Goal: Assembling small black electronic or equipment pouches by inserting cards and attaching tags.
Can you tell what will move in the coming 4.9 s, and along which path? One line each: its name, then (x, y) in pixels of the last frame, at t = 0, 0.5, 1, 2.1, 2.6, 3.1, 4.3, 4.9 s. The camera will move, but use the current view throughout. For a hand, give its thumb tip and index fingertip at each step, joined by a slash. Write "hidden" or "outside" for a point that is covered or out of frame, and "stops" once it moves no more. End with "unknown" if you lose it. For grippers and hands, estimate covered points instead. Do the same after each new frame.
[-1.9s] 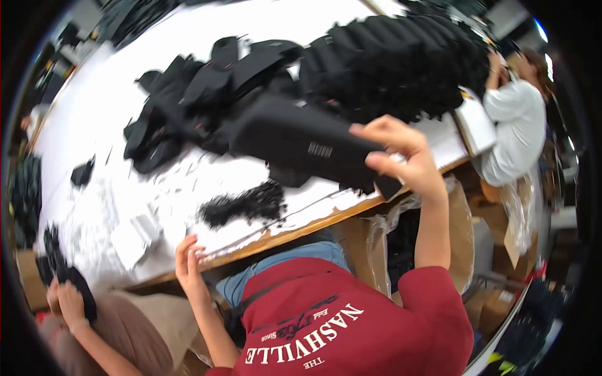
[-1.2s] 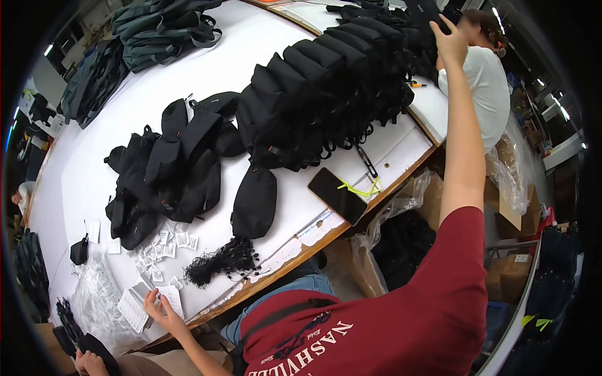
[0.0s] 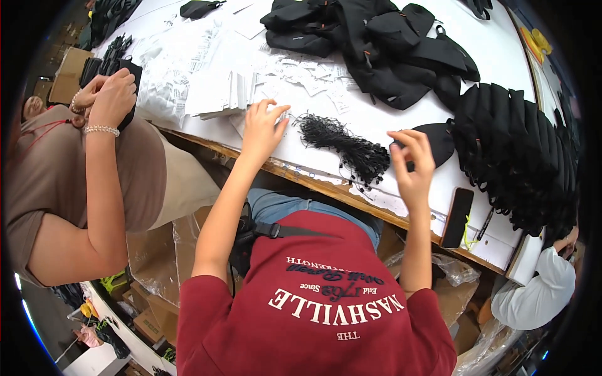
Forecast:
black zip pouch: (129, 85) (129, 85) (129, 85) (129, 85) (129, 85) (129, 85) (279, 116) (283, 122)
left hand: (285, 121)/(285, 108) (312, 126)/(312, 122) (295, 126)/(289, 117) (250, 127)/(247, 120) (251, 125)/(248, 129) (288, 233)/(298, 212) (276, 148)/(273, 135) (265, 149)/(256, 133)
right hand: (399, 146)/(396, 135) (329, 137)/(326, 119) (328, 122)/(329, 123) (328, 118)/(328, 121) (276, 133)/(276, 128) (285, 145)/(286, 137) (301, 151)/(303, 141) (310, 155)/(312, 147)

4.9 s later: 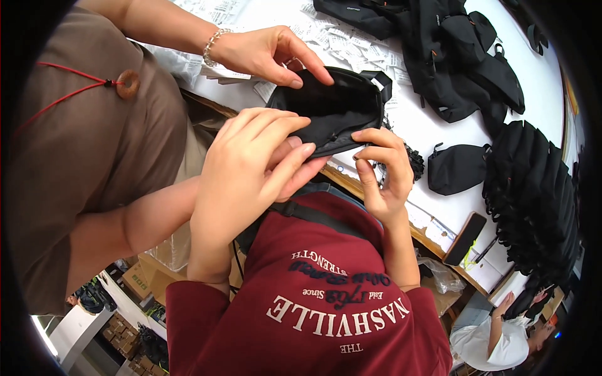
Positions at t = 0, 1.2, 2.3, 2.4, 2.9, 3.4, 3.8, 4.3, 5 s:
black zip pouch: (329, 111) (137, 17) (137, 17) (137, 17) (137, 17) (169, 10) (160, 4) (370, 81) (380, 182)
black and white hang tag: hidden (300, 101) (335, 168) (339, 166) (333, 198) (343, 180) (355, 181) (382, 164) hidden
left hand: (309, 148)/(299, 125) (299, 111)/(295, 98) (336, 168)/(351, 145) (340, 170)/(355, 146) (342, 152)/(342, 150) outside (184, 14)/(161, 10) (313, 69)/(331, 21) (386, 147)/(389, 148)
right hand: (355, 159)/(361, 154) (407, 162)/(407, 164) (355, 158)/(362, 158) (357, 156)/(363, 151) (358, 168)/(355, 173) (375, 172)/(369, 174) (380, 177)/(375, 178) (411, 168)/(406, 165) (369, 196)/(370, 195)

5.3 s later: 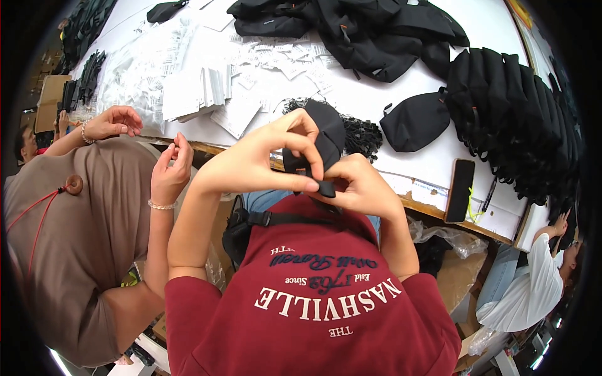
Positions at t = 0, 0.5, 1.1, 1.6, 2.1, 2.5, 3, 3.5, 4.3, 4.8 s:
black zip pouch: (318, 136) (306, 133) (308, 169) (304, 181) (318, 177) (315, 182) (310, 174) (301, 179) (322, 170) (316, 186)
left hand: (311, 192)/(313, 177) (292, 202)/(302, 192) (291, 182)/(257, 194) (295, 192)/(267, 195) (292, 190)/(293, 177) (283, 179)/(282, 173) (291, 187)/(295, 172) (280, 177)/(279, 170) (324, 197)/(314, 202) (325, 198)/(308, 191)
right hand: (319, 193)/(324, 187) (317, 188)/(311, 181) (322, 192)/(319, 185) (308, 196)/(307, 191) (310, 193)/(312, 186) (309, 190)/(308, 182) (307, 190)/(310, 184) (308, 183)/(313, 177) (337, 191)/(346, 172) (332, 200)/(342, 182)

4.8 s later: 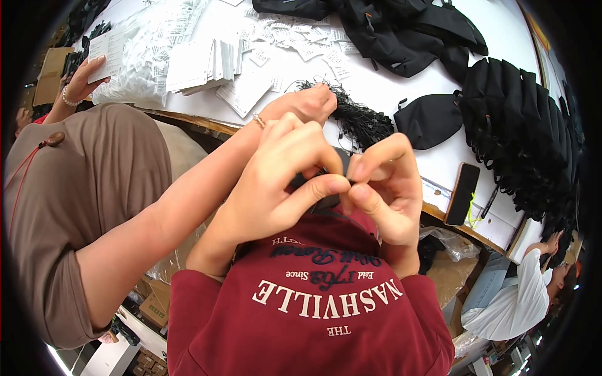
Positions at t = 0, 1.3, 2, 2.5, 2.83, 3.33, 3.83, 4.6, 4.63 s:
black zip pouch: (329, 174) (335, 188) (319, 205) (315, 177) (313, 182) (313, 183) (314, 181) (317, 170) (319, 169)
black and white hang tag: hidden hidden (409, 211) (428, 206) (451, 174) (410, 142) (415, 143) (415, 131) (416, 131)
thin black tag string: (351, 181) (396, 185) (393, 187) (391, 188) (402, 181) (388, 176) (393, 177) (388, 163) (392, 164)
left hand: (342, 187)/(325, 178) (307, 189)/(318, 178) (301, 228)/(305, 215) (300, 197)/(301, 185) (307, 204)/(313, 186) (298, 203)/(308, 191) (298, 198)/(304, 188) (300, 193)/(299, 181) (299, 191)/(298, 179)
right hand: (352, 191)/(364, 172) (411, 179)/(412, 169) (399, 218)/(402, 202) (429, 222)/(429, 204) (463, 175)/(457, 171) (407, 144)/(395, 145) (414, 142)/(402, 144) (433, 127)/(420, 130) (434, 129)/(422, 133)

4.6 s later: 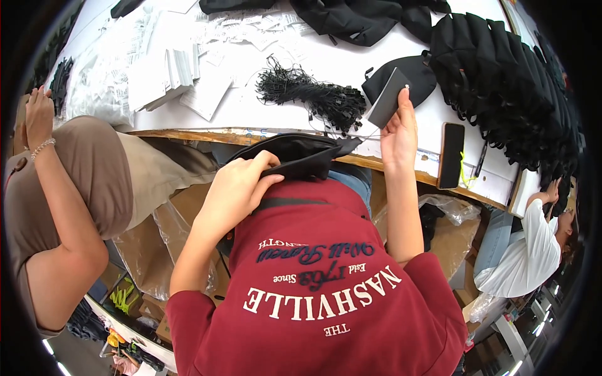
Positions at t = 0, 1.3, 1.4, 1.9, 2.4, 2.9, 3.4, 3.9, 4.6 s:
black zip pouch: (293, 155) (312, 114) (312, 108) (259, 89) (300, 155) (292, 167) (260, 116) (262, 113) (293, 127)
left hand: (277, 182)/(274, 170) (292, 79)/(288, 60) (293, 101)/(285, 71) (223, 83)/(228, 69) (290, 119)/(300, 103) (307, 106)/(319, 108) (238, 42)/(253, 55) (228, 41)/(246, 44) (261, 138)/(240, 105)
right hand: (407, 92)/(395, 98) (340, 146)/(341, 131) (338, 140)/(337, 123) (319, 124)/(319, 111) (334, 102)/(340, 80) (331, 119)/(333, 106) (301, 182)/(295, 172) (302, 179)/(305, 161) (358, 120)/(338, 114)

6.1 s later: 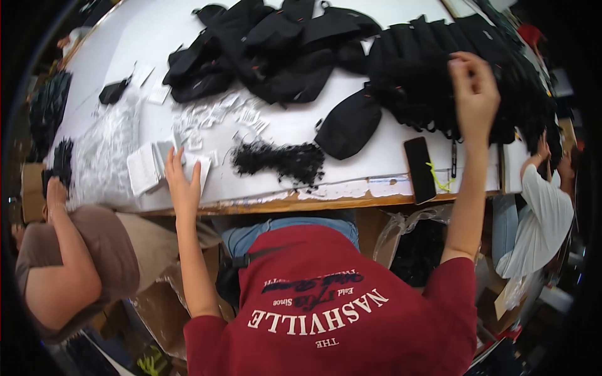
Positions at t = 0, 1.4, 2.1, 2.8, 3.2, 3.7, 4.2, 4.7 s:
black and white hang tag: hidden (146, 162) (228, 183) (236, 197) (238, 190) (243, 181) (263, 211) (289, 168)
thin black tag string: hidden (231, 127) (234, 132) (244, 159) (249, 172) (257, 179) (266, 186) hidden
left hand: (197, 164)/(183, 149) (160, 165)/(127, 155) (224, 173)/(210, 160) (236, 177)/(235, 176) (242, 178)/(241, 171) (249, 183)/(243, 172) (258, 184)/(264, 182) (265, 95)/(259, 92)
right hand: (450, 65)/(454, 58) (223, 110)/(235, 106) (230, 120)/(246, 137) (244, 157)/(246, 139) (254, 177)/(260, 172) (259, 174)/(262, 168) (272, 192)/(276, 185) (299, 162)/(299, 166)

